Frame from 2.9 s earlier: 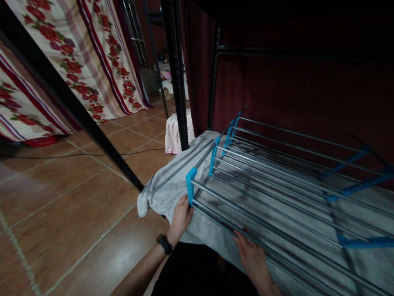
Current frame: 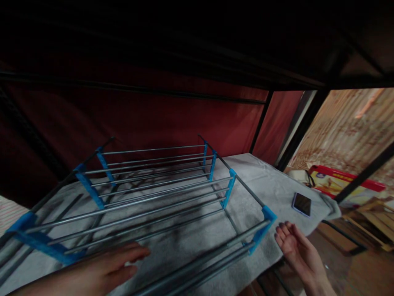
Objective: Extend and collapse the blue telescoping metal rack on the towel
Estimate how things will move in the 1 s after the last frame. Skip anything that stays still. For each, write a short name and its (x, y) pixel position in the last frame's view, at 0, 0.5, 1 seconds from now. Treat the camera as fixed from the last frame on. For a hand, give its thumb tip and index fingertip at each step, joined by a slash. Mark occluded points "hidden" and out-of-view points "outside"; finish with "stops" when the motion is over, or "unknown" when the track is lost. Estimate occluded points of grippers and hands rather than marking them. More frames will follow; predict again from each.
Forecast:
right hand: (294, 229)/(274, 226) (226, 211)/(224, 204) (221, 211)/(220, 201)

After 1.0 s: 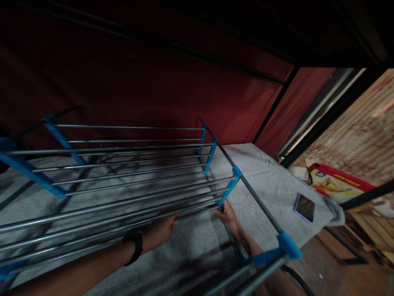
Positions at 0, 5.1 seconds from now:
metal rack with blue plastic connectors: (145, 193) (160, 213)
left hand: (177, 223)/(182, 218) (32, 295)/(32, 286)
right hand: (214, 210)/(215, 199) (92, 267)/(96, 268)

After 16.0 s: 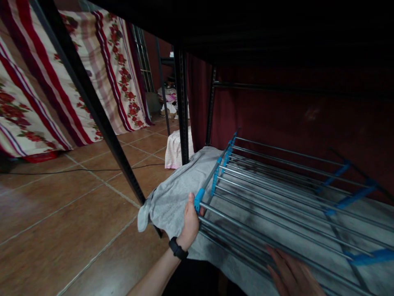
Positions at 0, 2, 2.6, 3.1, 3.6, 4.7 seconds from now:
right hand: (278, 273)/(263, 259) (199, 217)/(197, 213) (200, 215)/(197, 210) (203, 214)/(201, 210) (204, 216)/(200, 211) (200, 220)/(201, 213)

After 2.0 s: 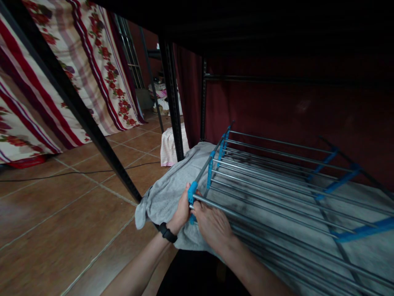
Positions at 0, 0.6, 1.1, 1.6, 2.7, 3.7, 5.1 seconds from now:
right hand: (195, 211)/(193, 207) (196, 208)/(192, 204) (198, 207)/(196, 203) (199, 209)/(195, 205) (195, 213)/(197, 207) (205, 228)/(197, 216) (215, 209)/(202, 194)

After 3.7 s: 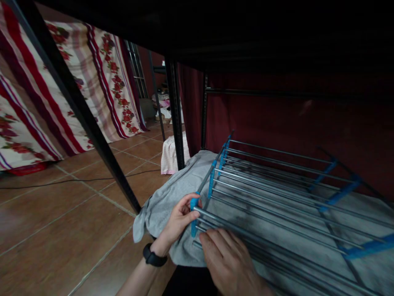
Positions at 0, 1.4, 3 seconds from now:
metal rack with blue plastic connectors: (277, 214) (276, 214) (260, 207)
left hand: (200, 213)/(198, 198) (199, 209)/(196, 189) (187, 219)/(182, 204)
right hand: (207, 242)/(198, 229) (217, 222)/(203, 205) (235, 263)/(229, 251)

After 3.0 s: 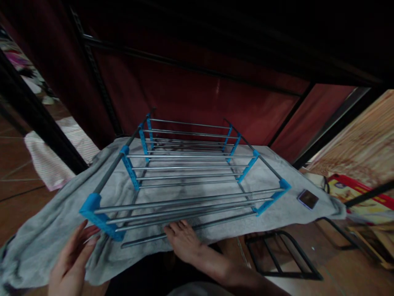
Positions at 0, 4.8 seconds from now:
metal rack with blue plastic connectors: (188, 179) (189, 168)
right hand: (172, 237)/(166, 231) (255, 204)/(254, 199)

